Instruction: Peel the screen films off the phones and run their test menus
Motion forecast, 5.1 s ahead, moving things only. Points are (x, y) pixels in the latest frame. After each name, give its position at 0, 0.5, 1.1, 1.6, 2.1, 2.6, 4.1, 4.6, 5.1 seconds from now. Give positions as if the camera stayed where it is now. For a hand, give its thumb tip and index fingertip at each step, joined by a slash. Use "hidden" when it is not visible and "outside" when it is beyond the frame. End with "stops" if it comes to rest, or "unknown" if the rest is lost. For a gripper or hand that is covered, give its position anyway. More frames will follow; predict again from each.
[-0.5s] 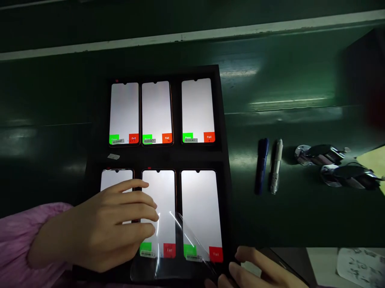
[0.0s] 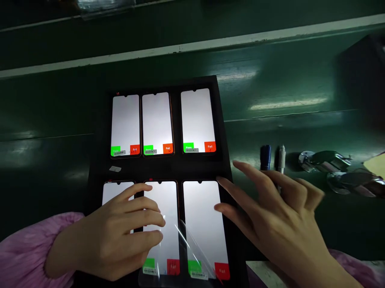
clear screen film: (205, 230) (206, 213) (207, 195) (202, 217) (203, 224) stops
clear screen film: (164, 226) (164, 226) (164, 226) (164, 226) (164, 226) (159, 227) (163, 218) stops
clear screen film: (117, 195) (117, 195) (117, 195) (117, 195) (117, 195) (117, 195) hidden (120, 168) (118, 180)
left hand: (146, 230)/(162, 239) (157, 201)/(170, 199) (147, 189)/(145, 191) outside outside (99, 200)/(107, 192) (71, 204)/(81, 205) (69, 227)/(82, 218) (89, 259)/(106, 232)

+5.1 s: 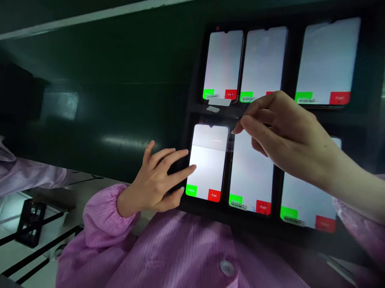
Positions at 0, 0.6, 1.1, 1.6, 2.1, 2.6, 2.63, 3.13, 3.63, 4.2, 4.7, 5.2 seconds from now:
black foam phone tray: (266, 118) (266, 118) (266, 118) (266, 118) (258, 140) (268, 134) stops
clear screen film: (217, 121) (215, 135) (207, 164) (207, 164) hidden hidden hidden hidden hidden hidden hidden hidden
clear screen film: hidden hidden hidden hidden (350, 79) (350, 79) (350, 79) (350, 79) (343, 84) (341, 35) (346, 59) (339, 72)
clear screen film: hidden hidden hidden hidden (272, 84) (272, 84) (272, 84) (272, 84) (272, 84) (272, 84) (272, 84) (275, 68)
left hand: (181, 186)/(196, 169) (182, 192)/(198, 180) (163, 200)/(180, 189) (168, 204)/(186, 191) (181, 153)/(177, 132) (234, 37)/(219, 59) (238, 37)/(221, 59) (290, 68)/(288, 57) (286, 83)/(314, 84) (276, 36)/(252, 56) (282, 86)/(290, 88) (212, 89)/(232, 90)

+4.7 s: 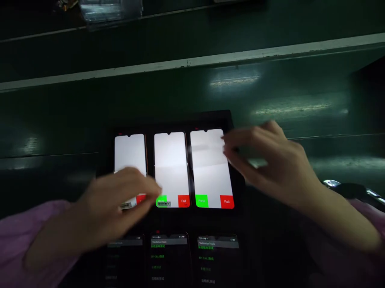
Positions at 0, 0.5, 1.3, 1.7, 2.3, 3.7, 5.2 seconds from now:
clear screen film: (208, 156) (207, 168) stops
clear screen film: (171, 170) (169, 158) (164, 140) (166, 169) stops
clear screen film: (131, 160) (131, 160) (131, 160) (131, 160) (122, 177) (124, 138) (128, 173)
left hand: (156, 195)/(162, 197) (96, 203)/(108, 208) (120, 140)/(123, 141) (124, 138)/(125, 138) (44, 238)/(60, 244) (95, 148)/(108, 135) (95, 227)/(109, 212)

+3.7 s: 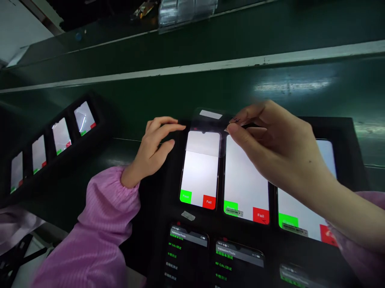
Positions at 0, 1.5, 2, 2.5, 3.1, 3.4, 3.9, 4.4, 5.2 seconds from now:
black foam phone tray: (250, 234) (250, 234) (250, 234) (257, 213) (249, 216) stops
clear screen film: (206, 134) (200, 171) (200, 171) hidden hidden hidden hidden hidden hidden
left hand: (172, 140)/(185, 130) (165, 215)/(182, 205) unknown
right hand: (229, 129)/(237, 129) (252, 242)/(238, 218) outside/(382, 250) outside/(334, 188) (364, 153)/(312, 140) (371, 147)/(317, 132) (270, 141)/(255, 137) outside outside

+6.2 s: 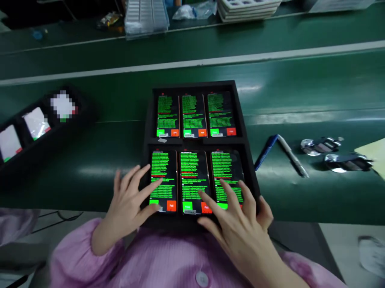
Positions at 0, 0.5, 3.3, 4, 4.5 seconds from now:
left hand: (157, 202)/(161, 181) (146, 240)/(152, 211) (162, 97)/(166, 97) (153, 142)/(160, 129) (153, 145)/(157, 128)
right hand: (201, 216)/(202, 192) (220, 234)/(209, 216) (237, 88)/(229, 85) (196, 137)/(193, 131) (268, 181)/(244, 175)

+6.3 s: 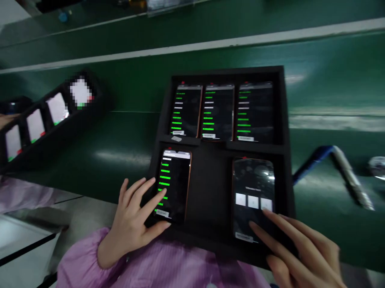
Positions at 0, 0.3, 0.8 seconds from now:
left hand: (163, 218)/(165, 194) (165, 226)/(164, 203) (168, 236)/(166, 208)
right hand: (266, 246)/(252, 226) (271, 247)/(254, 227) (268, 248)/(260, 226)

